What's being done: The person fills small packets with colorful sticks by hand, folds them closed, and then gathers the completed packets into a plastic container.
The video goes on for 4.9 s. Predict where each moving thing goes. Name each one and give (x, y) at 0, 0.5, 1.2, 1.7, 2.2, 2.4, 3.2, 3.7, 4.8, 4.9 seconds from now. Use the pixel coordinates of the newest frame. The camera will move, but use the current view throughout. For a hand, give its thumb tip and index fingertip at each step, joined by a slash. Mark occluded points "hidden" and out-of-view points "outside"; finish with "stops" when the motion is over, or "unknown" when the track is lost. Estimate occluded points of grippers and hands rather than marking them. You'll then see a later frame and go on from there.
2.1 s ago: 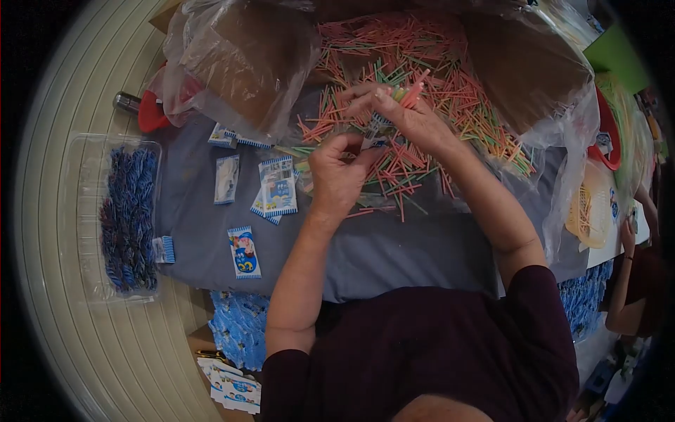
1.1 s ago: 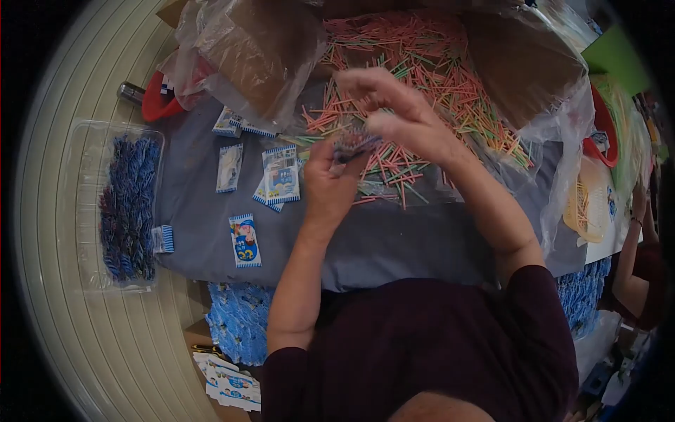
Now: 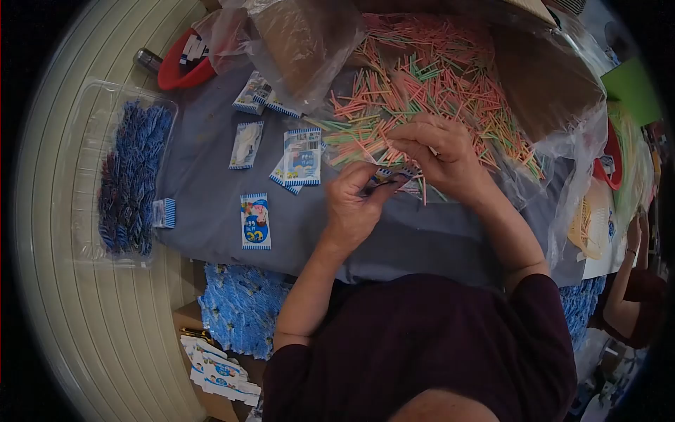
blue and white packet: (388, 177) (271, 214) (270, 228) stops
blue and white packet: (303, 156) (303, 156) (309, 149) (305, 151) (295, 157) (298, 157) (317, 164) (401, 145) (430, 90) (430, 105)
bunch of colorful sticks: hidden hidden hidden (419, 53) (454, 133) (438, 143) (452, 143) (484, 110) hidden hidden
left hand: (392, 184)/(392, 169) (272, 214)/(255, 187) (321, 169)/(316, 166) (318, 164)/(314, 163) (313, 177)/(313, 174) (307, 174)/(306, 173) (308, 178)/(309, 177) (399, 159)/(396, 146) (427, 119)/(425, 103) (432, 120)/(428, 100)
right hand: (399, 150)/(393, 138) (381, 93)/(354, 88) (385, 98)/(381, 92) (411, 66)/(411, 58) (432, 129)/(432, 140) (419, 141)/(430, 147) (432, 145)/(431, 136) (472, 90)/(410, 101) (454, 59)/(434, 39) (434, 86)/(412, 81)

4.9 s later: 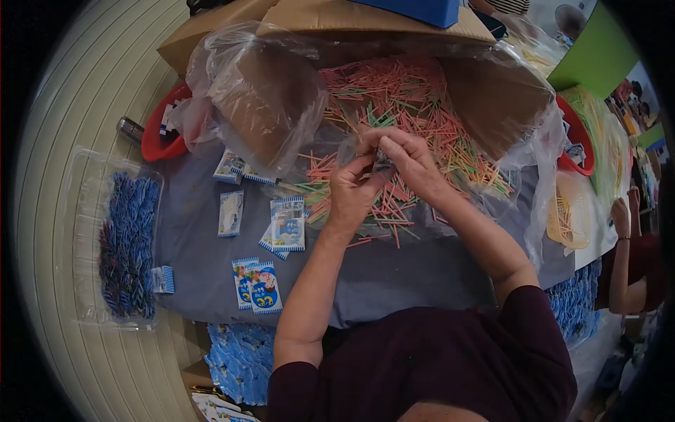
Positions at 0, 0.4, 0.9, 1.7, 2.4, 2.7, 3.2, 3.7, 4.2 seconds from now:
blue and white packet: (382, 160) (288, 273) (264, 286) stops
blue and white packet: (288, 224) (288, 224) (288, 224) (287, 217) (291, 219) (286, 219) (288, 220) (295, 217) (377, 201)
bunch of colorful sticks: hidden hidden hidden hidden (426, 90) (430, 90) (437, 91) (448, 116) (433, 168)
left hand: (388, 172)/(383, 153) (292, 284)/(289, 270) (296, 240)/(284, 218) (297, 232)/(296, 230) (290, 233)/(287, 225) (293, 240)/(289, 237) (288, 241)/(286, 234) (296, 236)/(292, 226) (373, 223)/(365, 213)
right hand: (383, 142)/(363, 141) (416, 111)/(411, 99) (417, 95)/(410, 85) (426, 106)/(424, 102) (418, 89)/(420, 86) (404, 114)/(403, 106) (423, 93)/(418, 97) (439, 99)/(427, 101) (448, 137)/(404, 154)

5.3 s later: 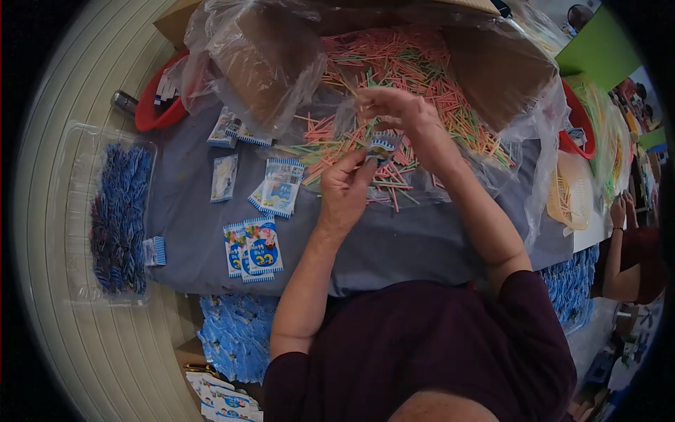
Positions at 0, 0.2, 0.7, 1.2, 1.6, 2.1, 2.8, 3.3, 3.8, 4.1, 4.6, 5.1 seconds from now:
blue and white packet: (379, 151) (369, 182) (266, 251) (260, 254) stops
blue and white packet: (281, 188) (281, 188) (281, 188) (285, 174) (285, 177) (283, 171) (283, 177) (281, 182) (282, 181) (283, 180) (373, 170) (384, 165)
bunch of colorful sticks: hidden hidden hidden hidden hidden hidden (442, 56) (427, 59) (448, 69) (449, 85) (436, 124) (411, 139)
left hand: (375, 165)/(376, 149) (365, 187)/(363, 176) (261, 251)/(253, 244) (301, 198)/(292, 188) (295, 199)/(292, 192) (290, 191)/(289, 186) (285, 190)/(286, 190) (281, 202)/(280, 199) (280, 199)/(278, 193) (280, 200)/(276, 194) (367, 188)/(362, 178) (386, 178)/(381, 165)
right hand: (406, 97)/(361, 107) (376, 182)/(369, 170) (394, 172)/(377, 162) (416, 66)/(415, 54) (426, 42)/(421, 30) (433, 54)/(425, 40) (420, 52)/(411, 54) (415, 81)/(411, 78) (435, 68)/(427, 64) (438, 76)/(428, 69) (450, 87)/(389, 109) (379, 140)/(358, 150)

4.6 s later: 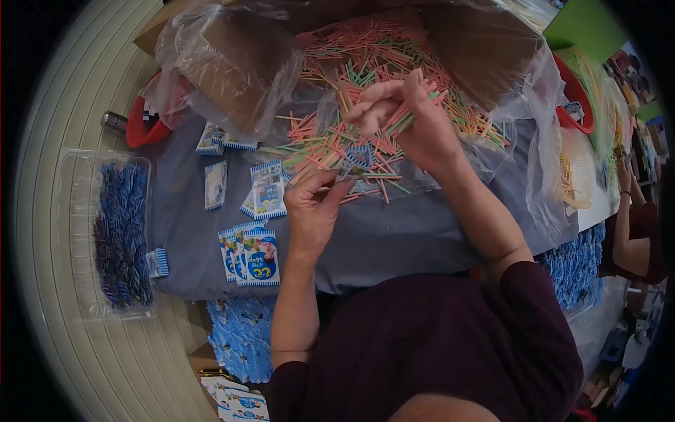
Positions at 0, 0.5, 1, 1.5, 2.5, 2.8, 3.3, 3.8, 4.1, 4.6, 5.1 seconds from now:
blue and white packet: (355, 164) (367, 157) (362, 131) (354, 169) (340, 216) (268, 252) (265, 257) stops
bunch of colorful sticks: (409, 110) (388, 129) hidden hidden hidden hidden hidden hidden hidden hidden hidden
bunch of colorful sticks: hidden hidden hidden hidden hidden hidden hidden (405, 27) (411, 34) (422, 48) (425, 54)
left hand: (350, 182)/(344, 174) (368, 171)/(362, 158) (365, 157)/(361, 140) (355, 181)/(351, 162) (339, 223)/(335, 205) (270, 263)/(252, 238) (289, 196)/(273, 184) (284, 203)/(277, 196) (281, 202)/(279, 196) (276, 193)/(276, 196) (269, 186)/(266, 194)
right hand: (420, 69)/(358, 101) (352, 134)/(336, 146) (376, 92)/(343, 70) (349, 195)/(318, 143) (357, 221)/(340, 208) (411, 61)/(406, 56) (403, 35)/(402, 24) (406, 39)/(410, 29) (415, 58)/(414, 55) (403, 42)/(404, 37) (403, 44)/(382, 49)

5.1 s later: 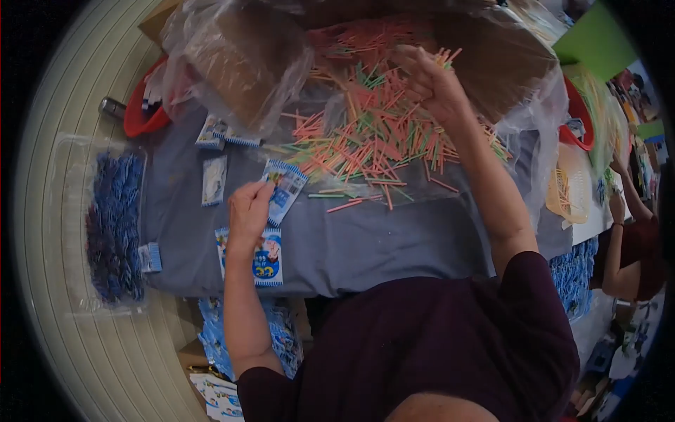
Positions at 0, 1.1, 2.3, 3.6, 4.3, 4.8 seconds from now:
blue and white packet: (282, 190) (276, 186) (358, 149) (362, 138) (361, 158) (360, 218)
bunch of colorful sticks: (441, 63) (398, 131) (396, 118) hidden hidden hidden
left hand: (271, 186)/(267, 193) (289, 205)/(289, 205) (359, 161)/(356, 152) (356, 141)/(357, 129) (349, 160)/(348, 148) (354, 229)/(343, 208)
right hand: (420, 51)/(398, 55) (394, 103)/(359, 127) (381, 87)/(345, 123) (367, 127)/(347, 100) (352, 150)/(352, 141) (374, 211)/(356, 207)

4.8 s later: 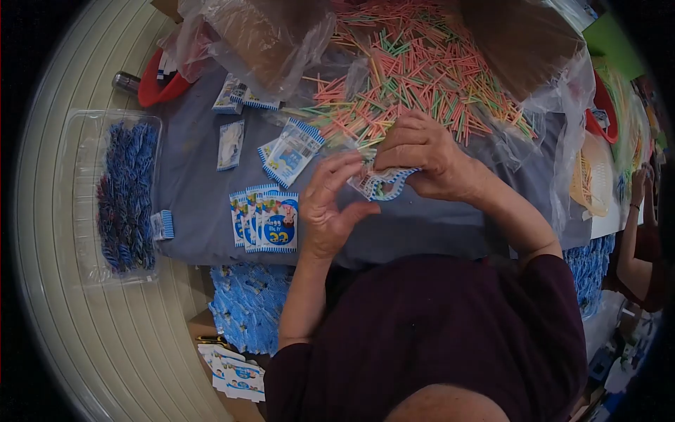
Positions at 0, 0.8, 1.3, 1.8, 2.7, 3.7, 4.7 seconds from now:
blue and white packet: (382, 181) (365, 198) (279, 219) (274, 222) stops
blue and white packet: (292, 152) (292, 152) (292, 152) (292, 152) (298, 141) (302, 139) (342, 152)
bunch of colorful sticks: hidden hidden hidden hidden (439, 22) (418, 36) (378, 120)
left hand: (375, 192)/(365, 168) (359, 206)/(359, 192) (272, 224)/(262, 218) (294, 173)/(282, 154) (303, 159)/(302, 158) (302, 158)/(299, 153) (359, 145)/(352, 135)
right hand: (397, 175)/(379, 168) (385, 203)/(368, 200) (405, 137)/(399, 129) (444, 20)/(444, 14) (449, 28)/(452, 31) (397, 29)/(409, 23) (337, 149)/(317, 128)

